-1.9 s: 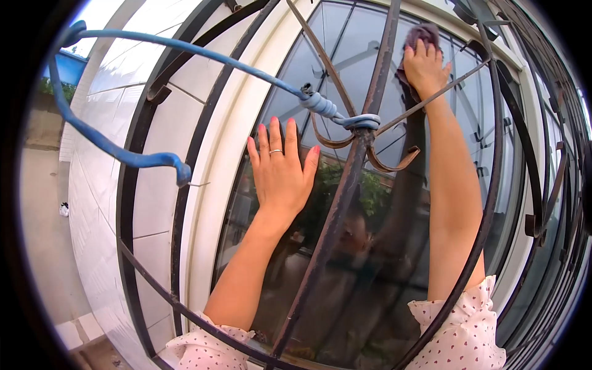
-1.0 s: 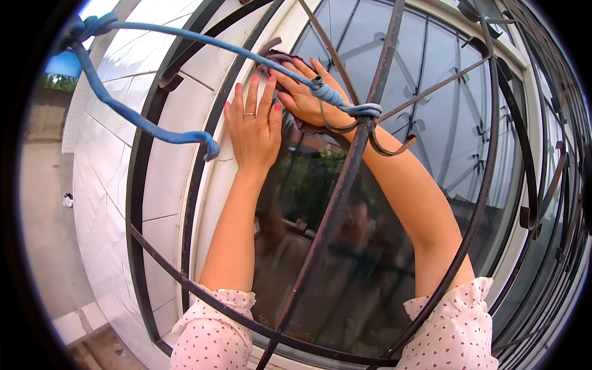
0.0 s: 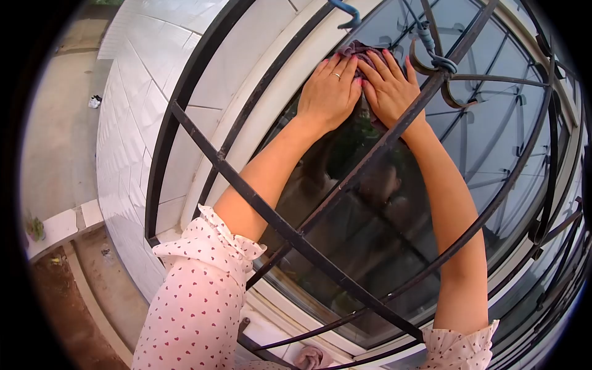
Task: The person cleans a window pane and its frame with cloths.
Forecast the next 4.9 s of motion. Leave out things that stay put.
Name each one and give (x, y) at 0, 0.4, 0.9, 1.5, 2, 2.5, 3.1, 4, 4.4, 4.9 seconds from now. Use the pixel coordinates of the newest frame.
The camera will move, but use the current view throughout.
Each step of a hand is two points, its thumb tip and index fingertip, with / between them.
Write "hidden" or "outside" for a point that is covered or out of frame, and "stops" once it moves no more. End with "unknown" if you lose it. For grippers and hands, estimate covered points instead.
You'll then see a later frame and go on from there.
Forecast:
dark purple cloth: (364, 63) (266, 201) (469, 72) (516, 71) (463, 79) (301, 127) (243, 229) (347, 232) (277, 294) (219, 270)
left hand: (357, 80)/(353, 57) (272, 224)/(267, 195) (373, 102)/(376, 79) (354, 76)/(358, 58) (353, 76)/(350, 49) (303, 171)/(301, 137) (256, 229)/(236, 201) (337, 261)/(362, 255) (267, 294)/(271, 296) (238, 256)/(247, 252)
right hand: (367, 83)/(365, 61) (287, 222)/(276, 201) (444, 70)/(458, 57) (505, 60)/(518, 61) (463, 80)/(478, 69) (316, 158)/(312, 130) (314, 229)/(290, 214) (510, 290)/(521, 273) outside (323, 362)/(326, 360)

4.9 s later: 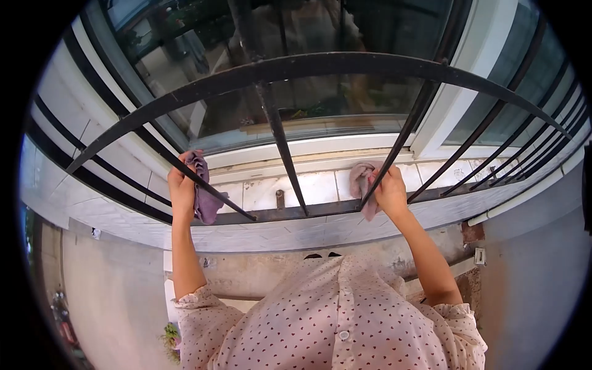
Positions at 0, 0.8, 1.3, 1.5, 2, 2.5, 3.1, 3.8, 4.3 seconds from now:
dark purple cloth: (202, 188) (227, 205) stops
light pink cloth: (366, 186) (399, 124) (335, 46) outside (236, 46) (409, 48) (443, 71) (238, 82) outside
left hand: (194, 163)/(199, 153) (215, 219)/(217, 213) (341, 88)/(352, 63) outside outside (409, 66)/(420, 43) (417, 98)/(433, 79) (289, 86)/(250, 67) outside
right hand: (375, 178)/(377, 173) (405, 117)/(401, 105) (324, 69)/(318, 41) unknown

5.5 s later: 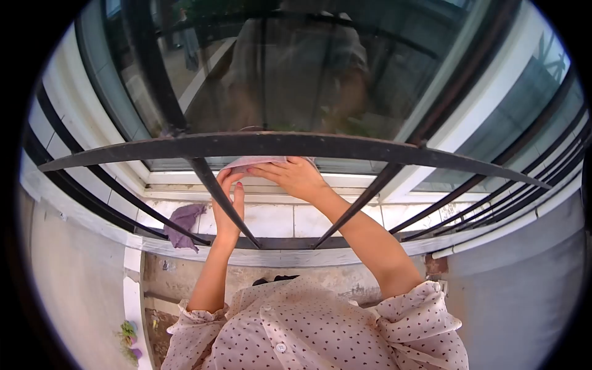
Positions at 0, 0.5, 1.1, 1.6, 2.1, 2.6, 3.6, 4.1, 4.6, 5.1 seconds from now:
light pink cloth: (264, 164) (372, 121) (380, 169) (222, 158) (375, 96) (230, 195) hidden (137, 145) (183, 151) (94, 49)
left hand: (238, 185)/(237, 174) (251, 189)/(256, 184) (250, 210)/(256, 206) (246, 211)/(255, 211) (245, 203)/(246, 193) (164, 194)/(171, 188) unknown
right hand: (275, 176)/(251, 167) (343, 145)/(345, 132) (352, 160)/(370, 152) (253, 154)/(245, 148) (338, 117)/(345, 99) (237, 173)/(231, 163) (379, 189)/(338, 180) (384, 194)/(333, 198) (389, 195)/(337, 205) (369, 262)/(380, 270)

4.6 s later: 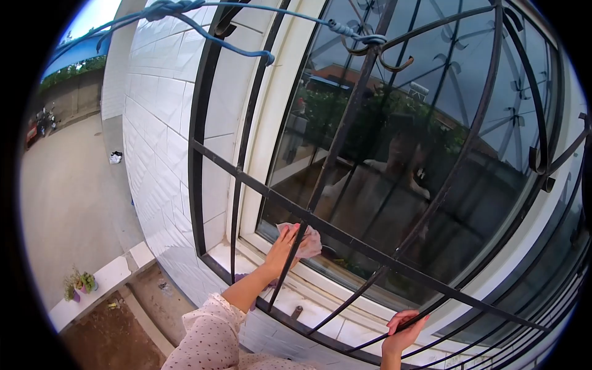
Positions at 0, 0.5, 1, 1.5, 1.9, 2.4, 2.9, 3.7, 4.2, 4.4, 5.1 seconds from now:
light pink cloth: (302, 240) (309, 128) (340, 125) (328, 70) outside outside outside (345, 3) (384, 174) (418, 236) (453, 11)
left hand: (301, 247)/(311, 236) (322, 134)/(313, 114) (362, 150)/(353, 133) (270, 232)/(275, 214) (280, 191)/(269, 197) (279, 190)/(269, 199) (280, 191)/(270, 199) (280, 191)/(269, 198) (276, 183)/(268, 193) (276, 184)/(267, 194) (270, 186)/(263, 194)
right hand: (432, 317)/(401, 317) (422, 336)/(429, 337) (340, 162)/(347, 136) (330, 78)/(337, 52) outside outside outside (351, 13)/outside (382, 156)/(387, 138) (445, 198)/(464, 185) (433, 9)/outside

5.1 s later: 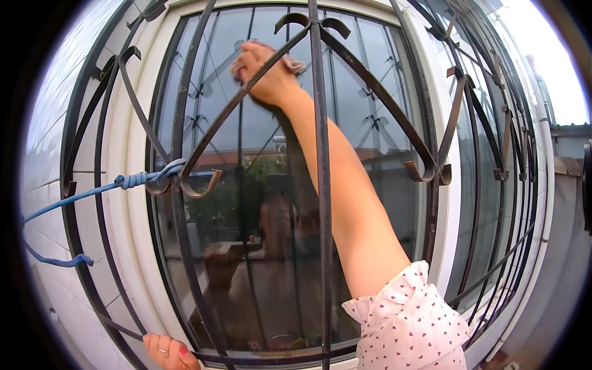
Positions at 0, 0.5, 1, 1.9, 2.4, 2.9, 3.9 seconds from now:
dark purple cloth: outside outside outside outside outside (191, 346) outside
light pink cloth: (270, 59) (309, 39) (344, 100) outside outside outside outside
left hand: (179, 343)/(179, 350) (179, 342)/(183, 351) (179, 343)/(179, 349) outside outside (192, 350)/(180, 344) outside
right hand: (249, 68)/(247, 57) (322, 38)/(319, 33) (318, 90)/(323, 71) outside/(417, 367) outside outside outside

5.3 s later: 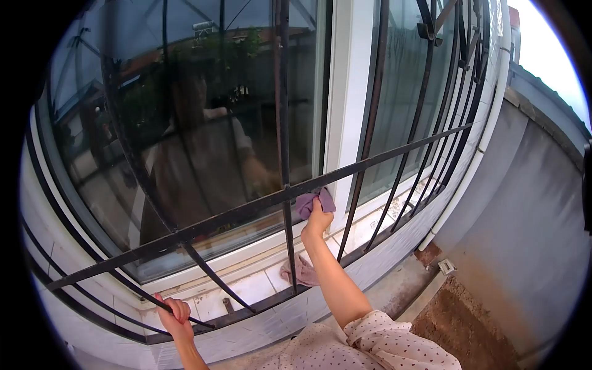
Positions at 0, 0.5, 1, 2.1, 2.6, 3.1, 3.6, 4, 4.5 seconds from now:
dark purple cloth: (314, 203) (326, 24) hidden (337, 203) (325, 220) (332, 211) (345, 201) (347, 201) (338, 207)
right hand: (314, 196)/(320, 192) (311, 31)/(329, 19) unknown

